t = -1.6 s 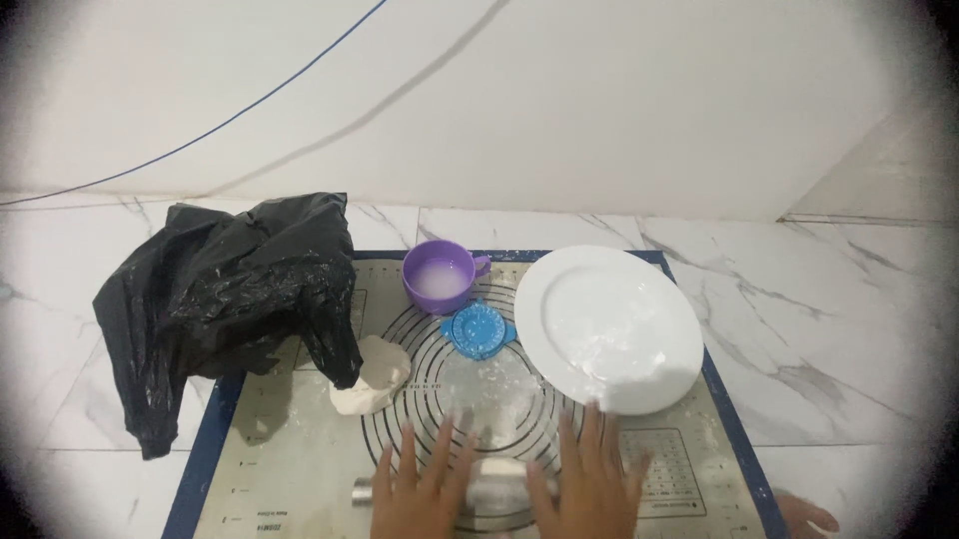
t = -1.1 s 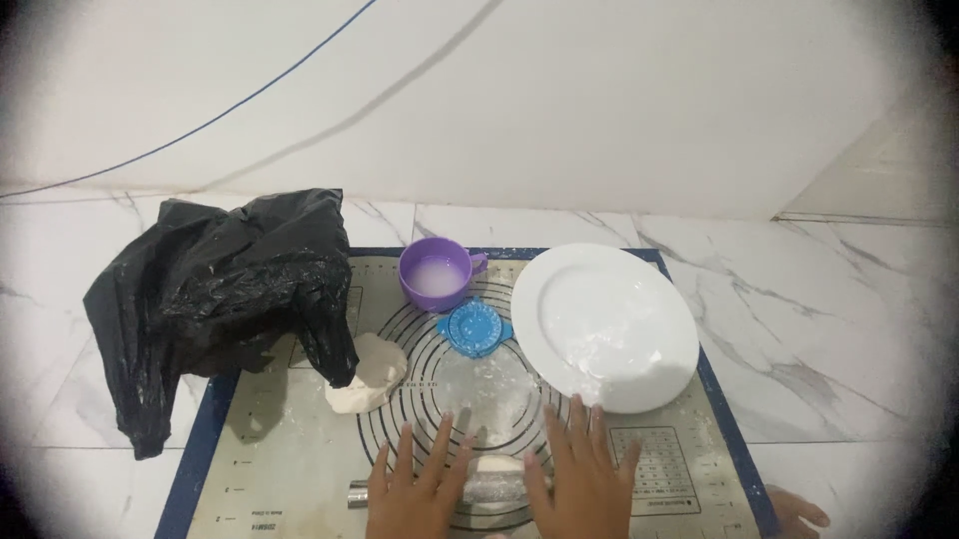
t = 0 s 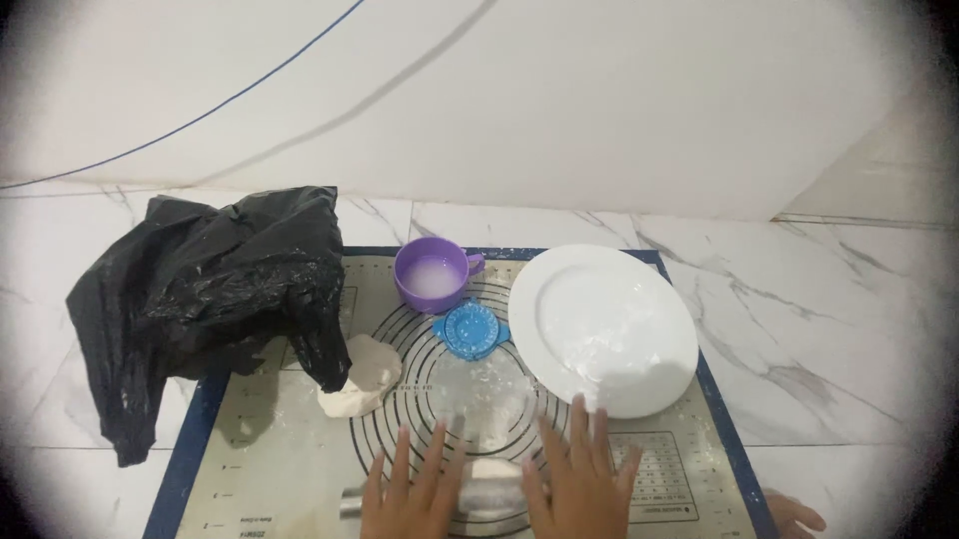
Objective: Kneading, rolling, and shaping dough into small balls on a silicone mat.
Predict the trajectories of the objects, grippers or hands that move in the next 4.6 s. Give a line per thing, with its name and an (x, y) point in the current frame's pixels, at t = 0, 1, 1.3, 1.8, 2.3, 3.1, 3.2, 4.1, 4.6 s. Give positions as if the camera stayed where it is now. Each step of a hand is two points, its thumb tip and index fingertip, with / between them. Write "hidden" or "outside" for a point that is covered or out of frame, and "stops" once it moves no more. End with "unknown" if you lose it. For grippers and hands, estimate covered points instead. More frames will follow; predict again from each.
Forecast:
steel rolling pin: (479, 497) (478, 471) (477, 490) (478, 464) (477, 466) (477, 466) (478, 480) (480, 490) (477, 501)
left hand: (498, 514)/(467, 435) (494, 494)/(455, 399) (492, 517)/(461, 429) (491, 482)/(448, 386) (489, 490)/(449, 395) (498, 484)/(437, 389) (484, 496)/(445, 413) (478, 498)/(456, 439) (461, 502)/(456, 456)
right hand: (524, 459)/(542, 407) (517, 429)/(537, 383) (520, 459)/(539, 404) (512, 417)/(535, 367) (511, 415)/(530, 369) (517, 406)/(533, 358) (524, 430)/(535, 376) (529, 463)/(540, 410) (526, 479)/(545, 428)

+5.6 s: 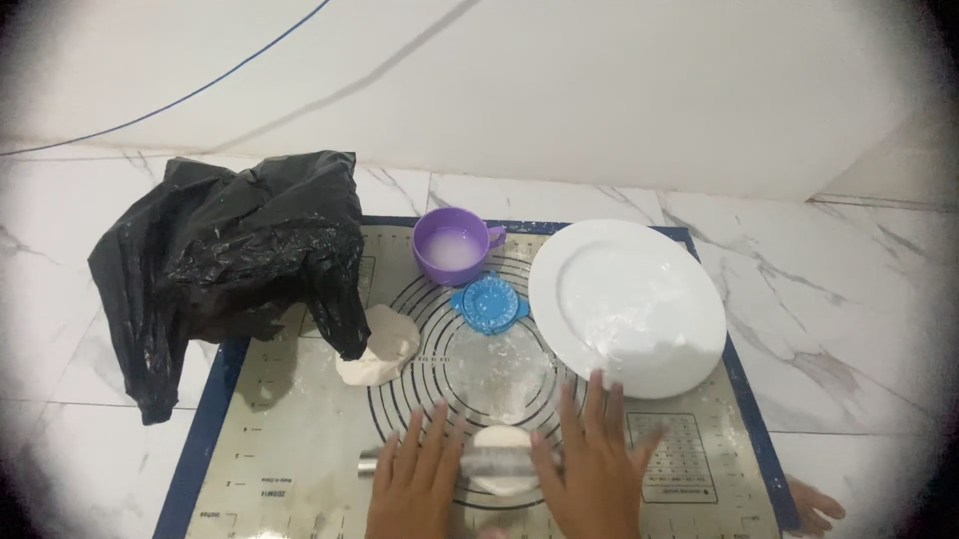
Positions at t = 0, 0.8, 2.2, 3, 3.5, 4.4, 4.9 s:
steel rolling pin: (494, 461) (494, 441) (490, 461) (488, 440) (489, 474) (492, 436) (488, 465)
left hand: (482, 488)/(461, 418) (503, 478)/(464, 380) (478, 498)/(459, 426) (492, 482)/(450, 386) (447, 485)/(446, 451) (489, 455)/(451, 371) (454, 473)/(450, 441)
right hand: (534, 434)/(564, 385) (536, 390)/(560, 343) (528, 425)/(546, 373) (521, 385)/(543, 340) (533, 437)/(556, 387) (526, 379)/(551, 335) (532, 434)/(550, 381)

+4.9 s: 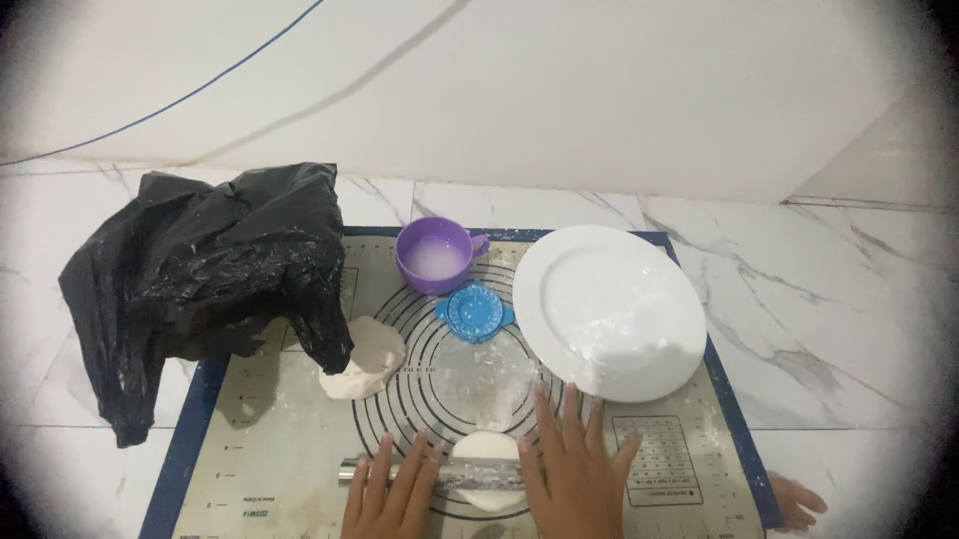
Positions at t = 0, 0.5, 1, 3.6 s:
steel rolling pin: (478, 473) (479, 440) (478, 457) (615, 452)
left hand: (443, 483)/(439, 450) (484, 470)/(447, 382) (480, 515)/(443, 423) (533, 487)/(524, 430)
right hand: (522, 440)/(538, 386) (517, 390)/(539, 342) (518, 420)/(534, 367) (673, 531)/(684, 494)

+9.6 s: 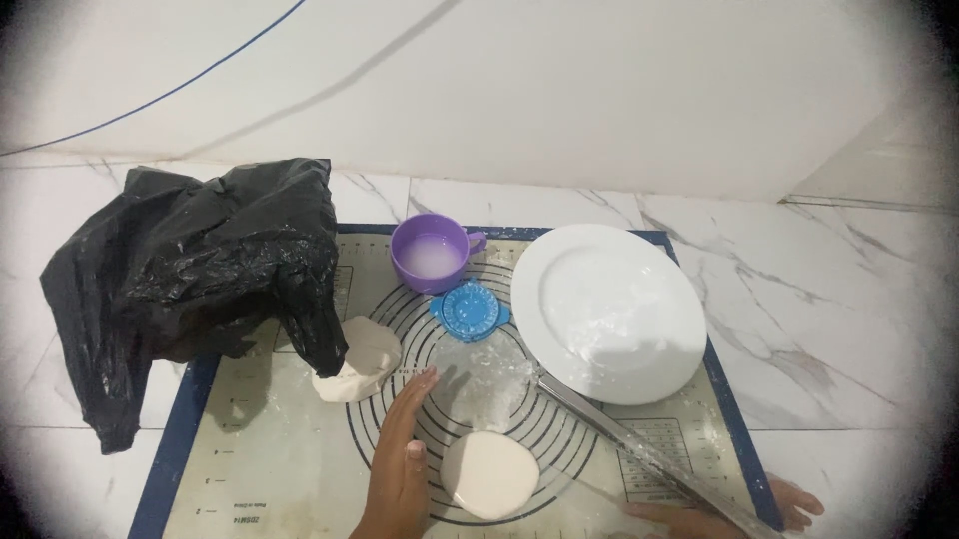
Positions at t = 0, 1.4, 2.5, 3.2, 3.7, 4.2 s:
clear plastic knife: hidden (581, 490) (567, 491) (560, 497) (564, 511) (560, 510)
left hand: (417, 437)/(437, 379) (427, 440)/(447, 387) (422, 440)/(445, 388) (421, 445)/(448, 390) (430, 445)/(455, 392) (422, 438)/(447, 388)

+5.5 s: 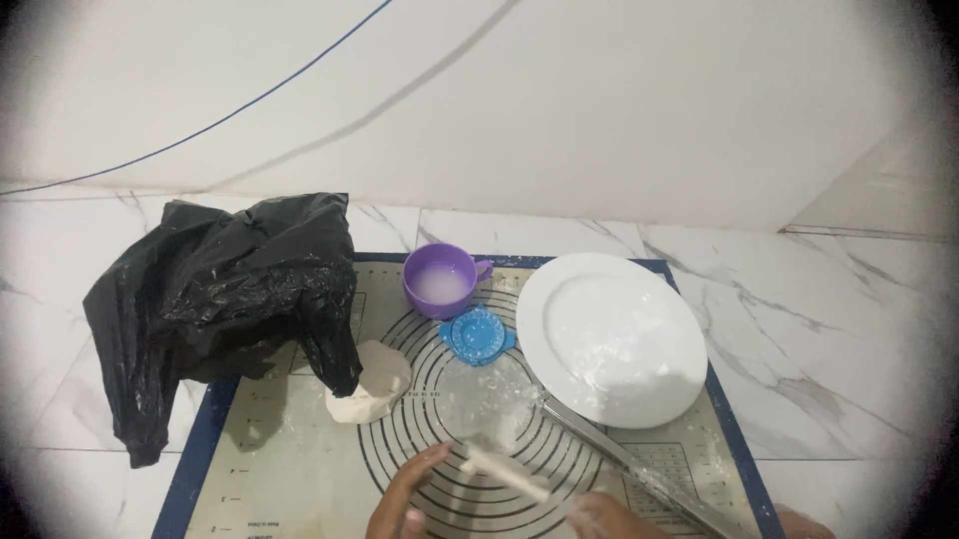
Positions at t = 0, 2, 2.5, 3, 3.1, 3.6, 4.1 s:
small piece of white dough: (503, 472) (503, 502) (460, 429) (441, 396) (432, 402) (417, 399) (439, 389)
clear plastic knife: (533, 487) hidden hidden (610, 494) (610, 494) hidden hidden
left hand: (420, 491)/(446, 449) (541, 538)/(523, 462) (490, 419)/(470, 441) (447, 370)/(446, 401) (437, 367)/(437, 397) (369, 347)/(426, 368) (439, 357)/(448, 335)

